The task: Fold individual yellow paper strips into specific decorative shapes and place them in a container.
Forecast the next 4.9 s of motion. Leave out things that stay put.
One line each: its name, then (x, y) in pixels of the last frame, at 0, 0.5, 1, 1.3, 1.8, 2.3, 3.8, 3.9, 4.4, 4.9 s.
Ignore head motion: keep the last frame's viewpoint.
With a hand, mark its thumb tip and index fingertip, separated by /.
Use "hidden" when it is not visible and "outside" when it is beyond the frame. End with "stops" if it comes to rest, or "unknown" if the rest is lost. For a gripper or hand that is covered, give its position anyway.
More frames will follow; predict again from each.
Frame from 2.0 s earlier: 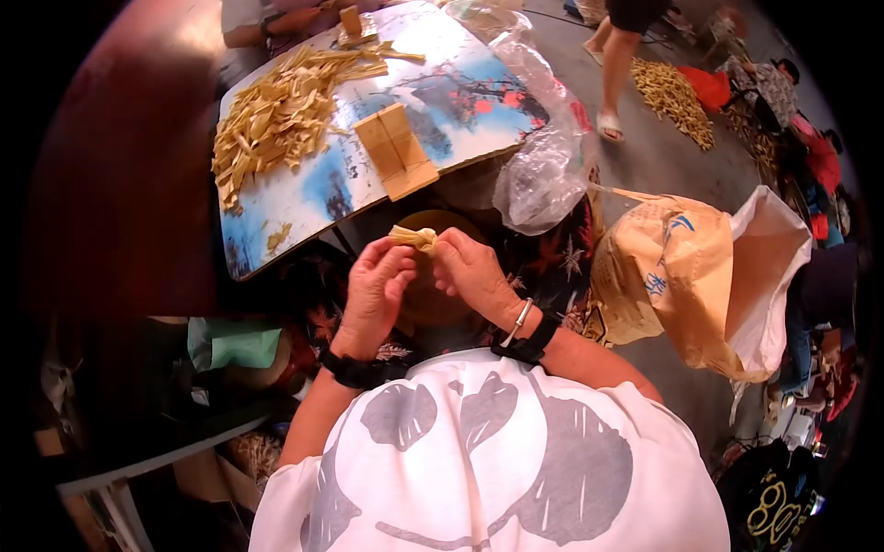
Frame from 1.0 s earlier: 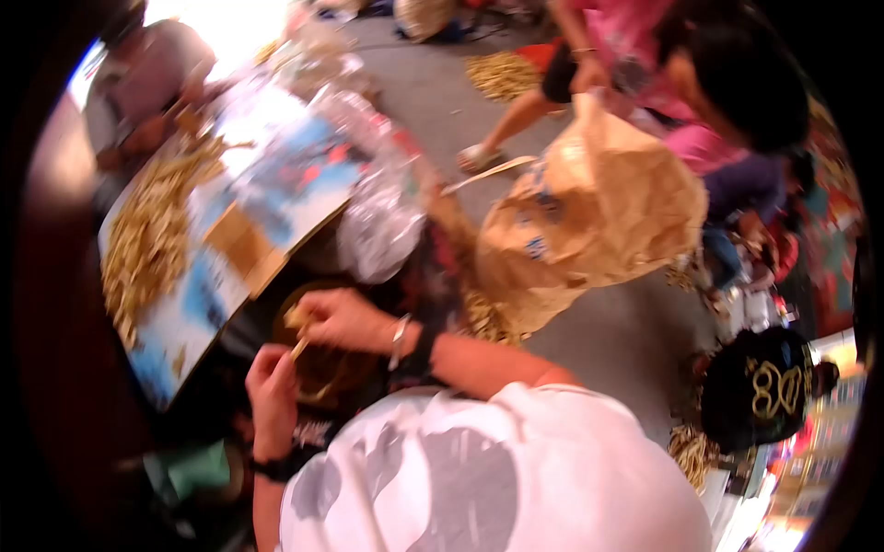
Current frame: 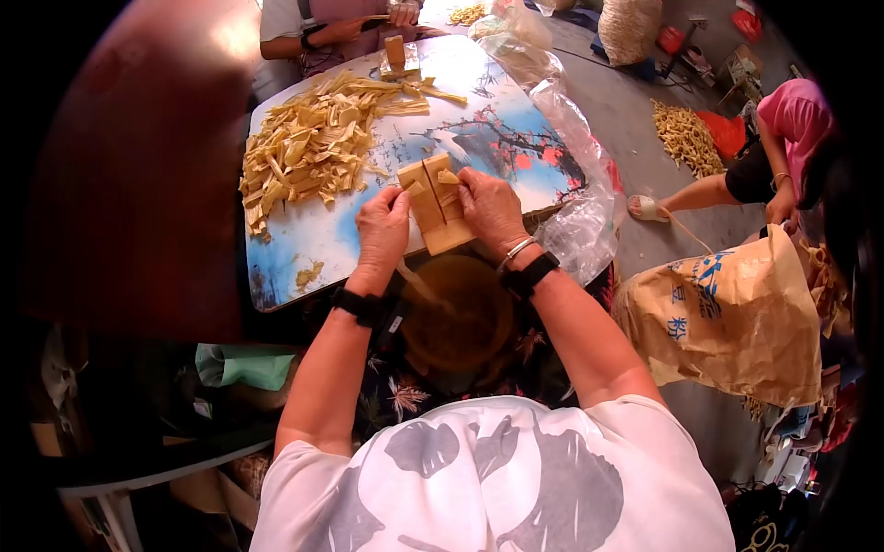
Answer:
long yellow strip: (414, 189) (452, 282) (466, 330) (465, 334) (459, 320) (464, 323) (461, 319) (463, 314) (463, 319) (437, 203)
left hand: (407, 194)/(409, 199) (440, 294)/(445, 289) (469, 353)/(468, 340) (456, 335)/(462, 328) (460, 321)/(461, 316) (462, 327)/(460, 324) (450, 323)/(450, 316) (447, 325)/(448, 321) (446, 332)/(446, 335) (417, 216)/(415, 216)
right hand: (457, 185)/(463, 184) (449, 302)/(451, 282) (449, 360)/(453, 351) (479, 316)/(475, 315) (461, 321)/(458, 324) (472, 303)/(462, 313) (449, 336)/(453, 320) (449, 327)/(455, 314) (460, 307)/(466, 307) (458, 184)/(455, 190)

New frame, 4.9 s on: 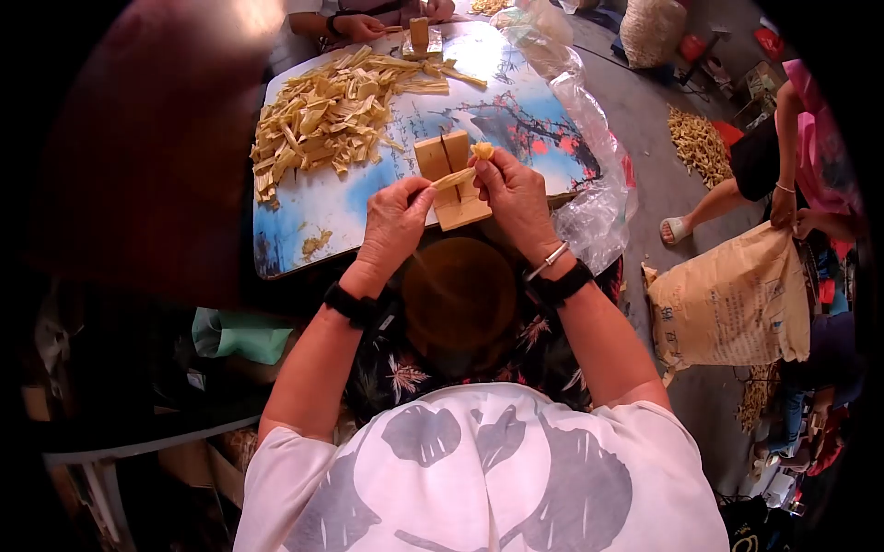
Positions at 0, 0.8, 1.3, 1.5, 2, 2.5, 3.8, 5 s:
long yellow strip: (454, 178) (452, 212) (440, 190) (412, 169) (428, 148) (426, 154) (474, 291) (464, 298)
left hand: (432, 190)/(431, 190) (462, 216)/(465, 214) (448, 198)/(449, 201) (428, 164)/(428, 167) (447, 155)/(444, 156) (448, 161)/(445, 160) (436, 297)/(449, 314) (455, 304)/(466, 296)
right hand: (477, 160)/(473, 166) (470, 233)/(466, 247) (467, 198)/(470, 197) (461, 164)/(466, 162) (463, 159)/(464, 154) (456, 167)/(457, 161) (467, 292)/(468, 285) (468, 297)/(458, 304)

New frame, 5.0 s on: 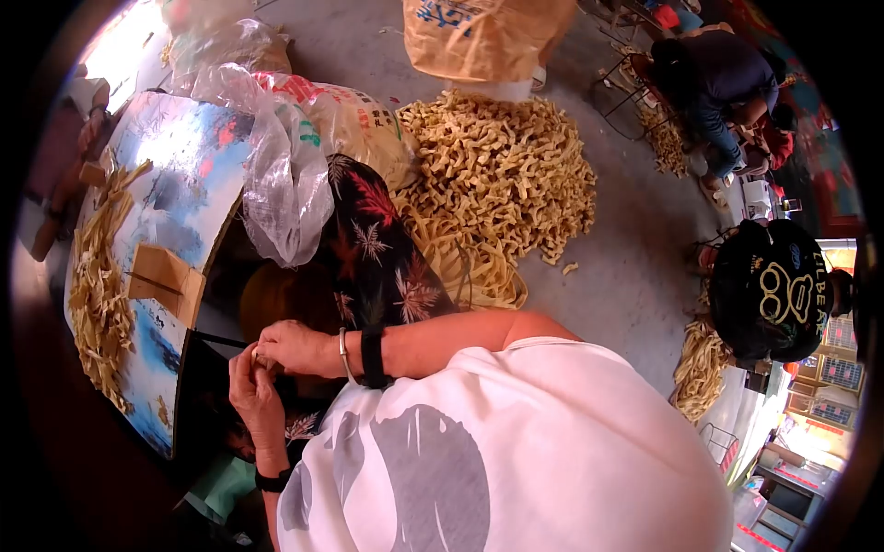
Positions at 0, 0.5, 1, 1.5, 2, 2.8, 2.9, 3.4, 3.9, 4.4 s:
long yellow strip: (257, 353) (248, 350) (224, 361) (232, 355) (228, 361) (170, 316) (149, 294) (144, 316) (214, 356) (270, 363)
left hand: (256, 365)/(257, 349) (245, 361)/(244, 358) (230, 365)/(231, 351) (244, 377)/(245, 373) (234, 379)/(238, 378) (168, 340)/(172, 335) (147, 315)/(149, 312) (146, 321)/(153, 313) (217, 366)/(237, 365) (260, 363)/(258, 351)
right hand: (255, 353)/(260, 360) (247, 350)/(261, 354) (259, 371)/(258, 357) (232, 369)/(236, 352) (229, 390)/(227, 375) (157, 297)/(168, 297) (141, 273)/(151, 269) (171, 277)/(171, 266) (207, 358)/(208, 351) (265, 372)/(257, 358)

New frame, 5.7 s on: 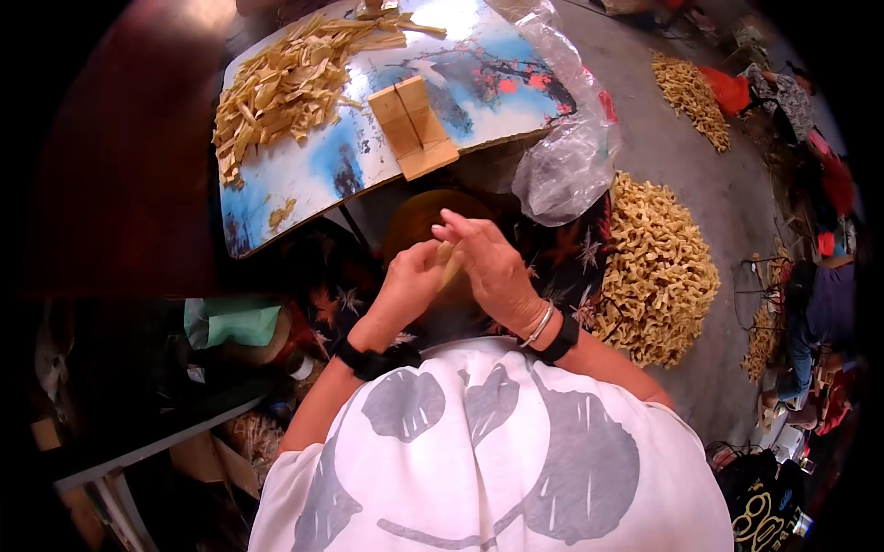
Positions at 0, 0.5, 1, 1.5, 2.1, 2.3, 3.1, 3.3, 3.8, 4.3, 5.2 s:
long yellow strip: (447, 259) (451, 243) (443, 250) (433, 233) (408, 235) (429, 235) (431, 245) (426, 222) (408, 105) (360, 150) (424, 240)
left hand: (443, 263)/(444, 260) (440, 249)/(448, 235) (428, 245)/(441, 219) (437, 243)/(436, 239) (421, 238)/(427, 229) (441, 255)/(451, 252) (415, 260)/(425, 266) (404, 236)/(414, 246) (386, 113)/(389, 119) (353, 147)/(369, 152) (438, 271)/(448, 263)
right hand: (461, 247)/(449, 211) (455, 226)/(458, 209) (448, 244)/(434, 249) (446, 224)/(430, 231) (440, 247)/(444, 239) (434, 237)/(437, 234) (434, 231)/(436, 232) (436, 206)/(437, 210) (430, 92)/(437, 94) (458, 140)/(462, 147) (428, 287)/(429, 275)

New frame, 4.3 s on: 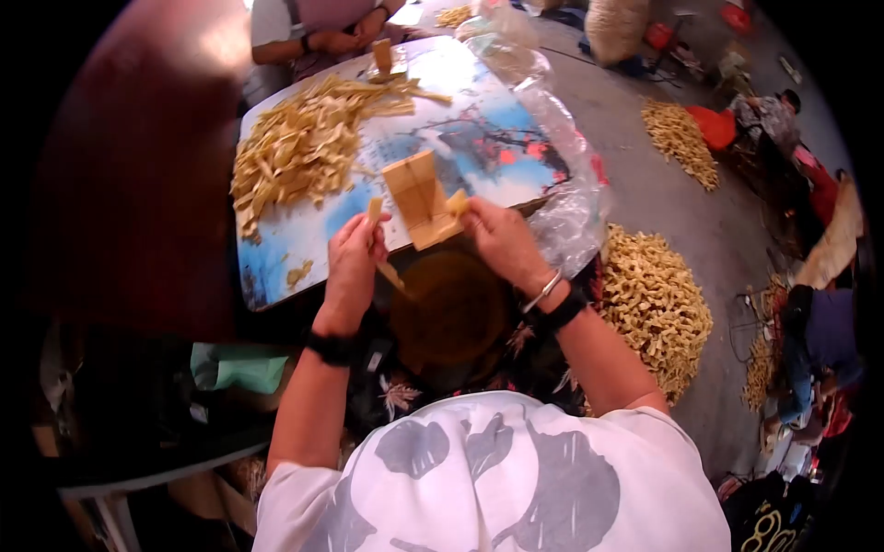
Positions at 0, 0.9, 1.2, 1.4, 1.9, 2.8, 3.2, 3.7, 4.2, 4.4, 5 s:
long yellow strip: (376, 221) (432, 305) (449, 330) (444, 324) (434, 327) (413, 307) (432, 300) (445, 291) (442, 289) (441, 281) (413, 185)
left hand: (369, 217)/(384, 223) (444, 334)/(453, 326) (432, 335)/(445, 329) (439, 326)/(447, 316) (432, 319)/(431, 315) (424, 317)/(425, 307) (437, 316)/(442, 315) (435, 305)/(436, 303) (431, 305)/(433, 311) (427, 290)/(434, 301) (399, 188)/(400, 196)
right hand: (464, 215)/(467, 221) (436, 349)/(437, 338) (449, 310)/(446, 319) (442, 303)/(438, 313) (435, 313)/(425, 322) (438, 317)/(444, 311) (433, 307)/(420, 294) (436, 292)/(436, 297) (443, 284)/(446, 288) (445, 260)/(451, 272) (434, 178)/(439, 179)

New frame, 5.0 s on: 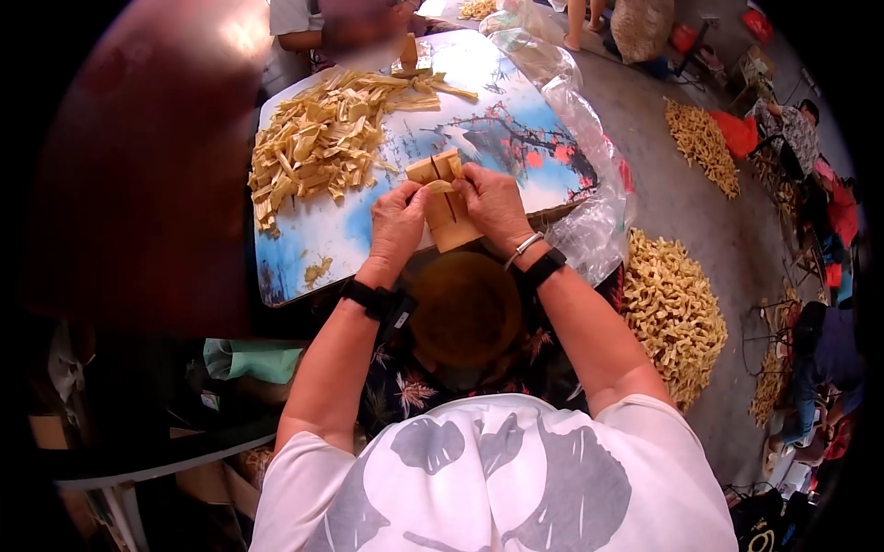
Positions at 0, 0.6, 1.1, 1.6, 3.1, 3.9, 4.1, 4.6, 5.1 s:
long yellow strip: (438, 186) (450, 243) (460, 295) (478, 323) (449, 295) (460, 290) (467, 295) (466, 295) (446, 191)
left hand: (423, 189)/(424, 196) (443, 253)/(448, 245) (434, 295)/(452, 308) (464, 332)/(473, 318) (458, 313)/(461, 295) (447, 306)/(448, 303) (450, 312)/(456, 316) (453, 311)/(460, 326) (427, 201)/(426, 208)
right hand: (459, 180)/(465, 181) (470, 254)/(471, 251) (457, 296)/(454, 292) (491, 300)/(484, 302) (469, 323)/(473, 317) (446, 312)/(444, 304) (460, 294)/(467, 294) (462, 280)/(467, 280) (464, 175)/(468, 184)

